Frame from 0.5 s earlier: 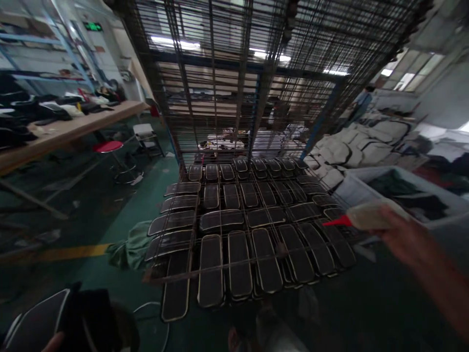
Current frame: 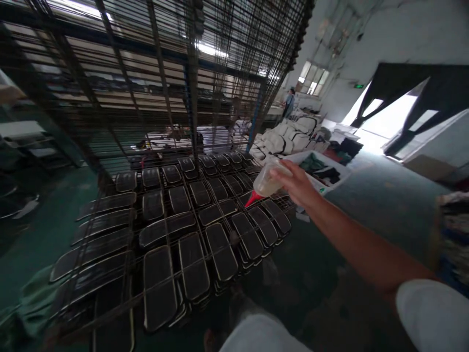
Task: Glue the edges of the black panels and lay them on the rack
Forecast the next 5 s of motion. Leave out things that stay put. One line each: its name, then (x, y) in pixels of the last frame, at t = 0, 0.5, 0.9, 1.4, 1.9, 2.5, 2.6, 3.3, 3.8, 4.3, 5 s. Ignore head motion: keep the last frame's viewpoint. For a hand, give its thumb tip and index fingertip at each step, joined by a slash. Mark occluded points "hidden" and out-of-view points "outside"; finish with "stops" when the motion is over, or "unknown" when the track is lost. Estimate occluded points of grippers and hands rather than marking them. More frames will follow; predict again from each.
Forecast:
glue bottle with red nozzle: (268, 180) (237, 190) (235, 190) (232, 195) (237, 199) (247, 196) (246, 193) (230, 207) (222, 239) (220, 282) (238, 257)
black panel with white edging: outside (149, 304) (161, 339) (162, 350) (160, 348) (160, 327) (158, 320) (160, 319) (157, 319) (148, 315) (145, 296)
right hand: (267, 172)/(271, 168) (230, 190)/(229, 169) (236, 179)/(230, 169) (233, 183)/(230, 175) (241, 189)/(232, 179) (253, 182)/(245, 180) (252, 178)/(246, 179) (233, 193)/(234, 194) (227, 228)/(222, 213) (224, 283)/(217, 244) (249, 257)/(248, 223)

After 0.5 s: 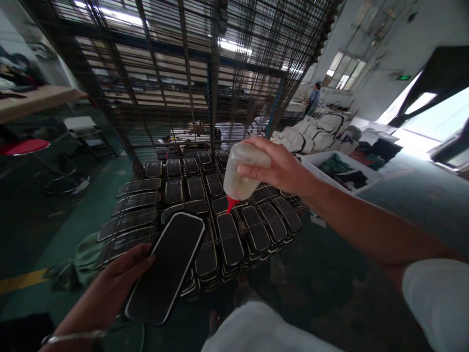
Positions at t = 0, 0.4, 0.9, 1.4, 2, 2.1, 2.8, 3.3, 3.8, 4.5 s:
glue bottle with red nozzle: (243, 172) (239, 171) (237, 176) (242, 180) (252, 179) (251, 178) (237, 190) (228, 216) (222, 248) (240, 234)
black panel with white edging: (166, 267) (174, 292) (174, 299) (173, 296) (173, 279) (173, 274) (174, 272) (172, 270) (165, 265) (164, 253)
left hand: (160, 250)/(162, 249) (168, 266)/(173, 256) (169, 270)/(168, 257) (165, 274)/(164, 255) (159, 265)/(158, 245) (157, 263)/(156, 242) (166, 257)/(164, 241) (164, 256)/(162, 244) (157, 253)/(158, 244) (152, 262)/(150, 244)
right hand: (234, 170)/(237, 154) (239, 158)/(237, 154) (238, 163)/(238, 160) (245, 169)/(240, 164) (257, 166)/(252, 167) (257, 163)/(253, 166) (240, 177)/(242, 180) (232, 207)/(230, 196) (225, 248)/(223, 218) (250, 234)/(252, 207)

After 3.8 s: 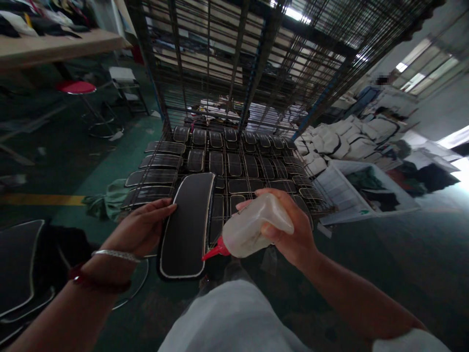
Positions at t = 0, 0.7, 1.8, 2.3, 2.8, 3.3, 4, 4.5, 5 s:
glue bottle with red nozzle: (253, 227) (268, 219) hidden hidden (258, 204) (272, 194) (280, 153) (281, 152) (275, 164)
black panel with white edging: (188, 225) (187, 213) (230, 164) (230, 164) (230, 164) (205, 203) (203, 224) (200, 222) (199, 224)
left hand: (178, 211)/(180, 203) (171, 218)/(172, 200) unknown
right hand: (257, 228)/(257, 197) (282, 222)/(286, 195) (260, 178)/(243, 177) unknown

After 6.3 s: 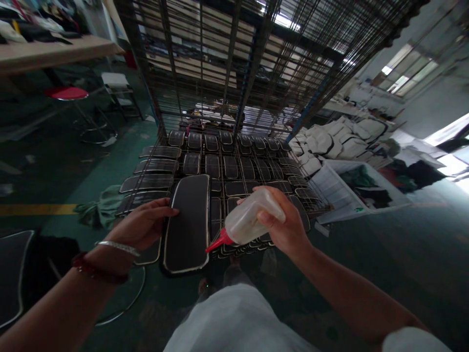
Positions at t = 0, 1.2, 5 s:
glue bottle with red nozzle: (250, 218) (216, 198) hidden
black panel with white edging: (188, 223) (185, 227) (215, 132)
left hand: (182, 215)/(184, 202) (174, 222)/(175, 208) (219, 158)/(218, 147)
right hand: (257, 214)/(255, 192) (219, 193)/(222, 181) unknown

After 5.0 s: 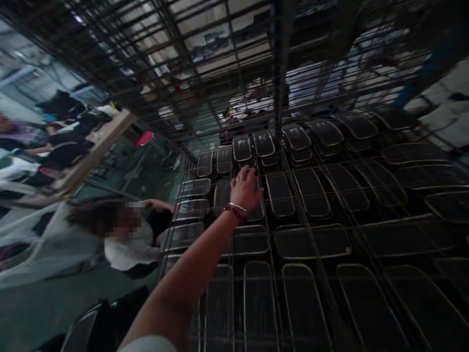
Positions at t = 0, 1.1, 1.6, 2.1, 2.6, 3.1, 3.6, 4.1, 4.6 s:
left hand: (258, 190)/(252, 171) outside outside outside unknown

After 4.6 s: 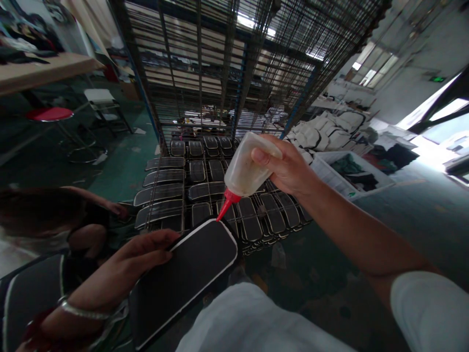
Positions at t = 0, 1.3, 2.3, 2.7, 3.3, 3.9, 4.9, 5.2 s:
glue bottle with red nozzle: (249, 167) (201, 162) (247, 160) (246, 161) (255, 167) (262, 165) (253, 202) (248, 222)
black panel with white edging: (186, 279) (187, 260) (188, 270) (186, 271) (181, 264) (186, 255) (189, 250) (186, 243)
left hand: (179, 249)/(182, 239) (188, 241)/(185, 228) (183, 246)/(181, 231) (180, 245)/(178, 230) (176, 239)/(173, 226) (179, 237)/(174, 220) (184, 231)/(180, 217) (178, 228)/(173, 216)
right hand: (251, 155)/(246, 151) (182, 192)/(191, 146) (246, 142)/(246, 149) (246, 146)/(245, 149) (257, 151)/(254, 155) (267, 149)/(264, 157) (260, 192)/(256, 189) (256, 218)/(252, 198)

